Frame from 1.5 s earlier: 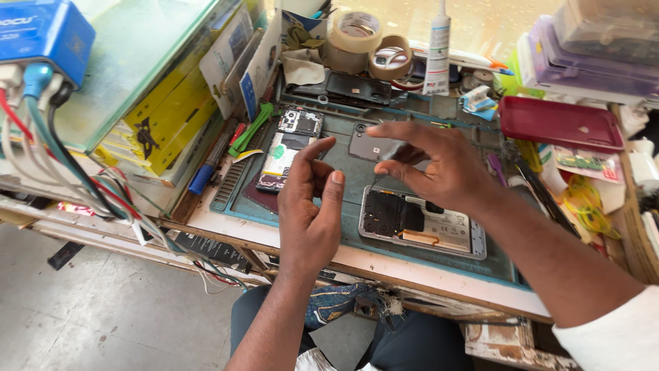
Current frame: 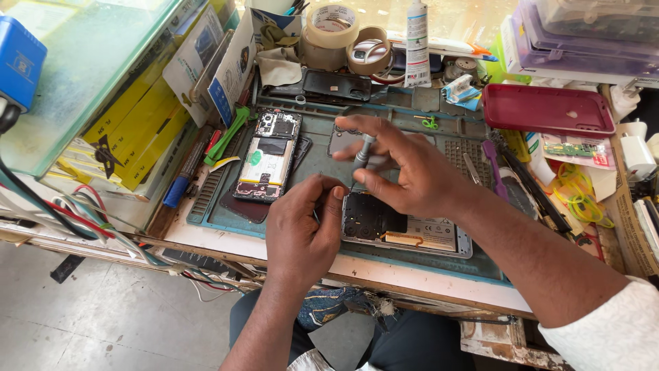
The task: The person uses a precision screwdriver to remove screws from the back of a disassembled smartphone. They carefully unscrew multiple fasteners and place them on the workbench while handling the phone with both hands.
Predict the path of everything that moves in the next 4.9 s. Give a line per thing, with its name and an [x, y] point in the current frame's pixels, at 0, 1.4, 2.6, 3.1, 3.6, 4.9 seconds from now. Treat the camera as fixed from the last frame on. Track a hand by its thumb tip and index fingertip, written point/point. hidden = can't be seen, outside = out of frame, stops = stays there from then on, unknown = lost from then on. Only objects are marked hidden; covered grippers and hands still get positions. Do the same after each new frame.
gray precision screwdriver: [362, 158] [392, 121] [384, 127] [379, 135] [385, 130] [385, 144]
left hand: [340, 188]/[339, 191] [352, 178]/[360, 155] [348, 178]/[346, 152] [345, 173]/[342, 169] [346, 167]/[344, 167] [331, 171]/[336, 164]
right hand: [352, 175]/[339, 123] [380, 136]/[388, 87] [377, 142]/[382, 93] [372, 151]/[376, 99] [382, 141]/[388, 87] [373, 161]/[384, 96]

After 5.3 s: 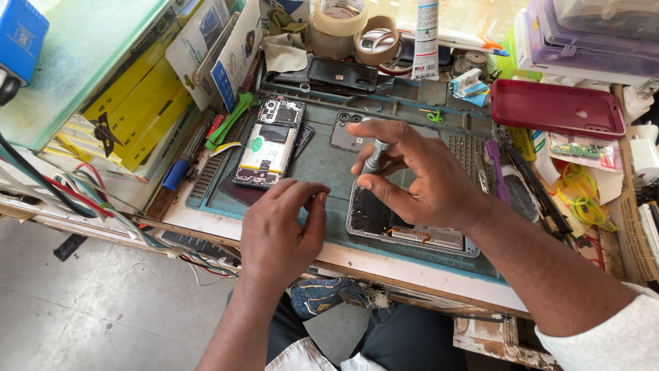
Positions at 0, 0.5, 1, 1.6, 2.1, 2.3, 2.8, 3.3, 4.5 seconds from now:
gray precision screwdriver: [375, 160] [364, 169] [361, 170] [369, 153] [367, 160] [367, 160] [366, 158] [352, 190] [364, 178]
right hand: [362, 182]/[353, 127] [355, 192]/[343, 141] [352, 194]/[341, 143] [360, 161]/[359, 119] [359, 165]/[356, 128] [358, 167]/[355, 128] [357, 170]/[353, 127] [347, 217]/[332, 162] [348, 196]/[336, 151]

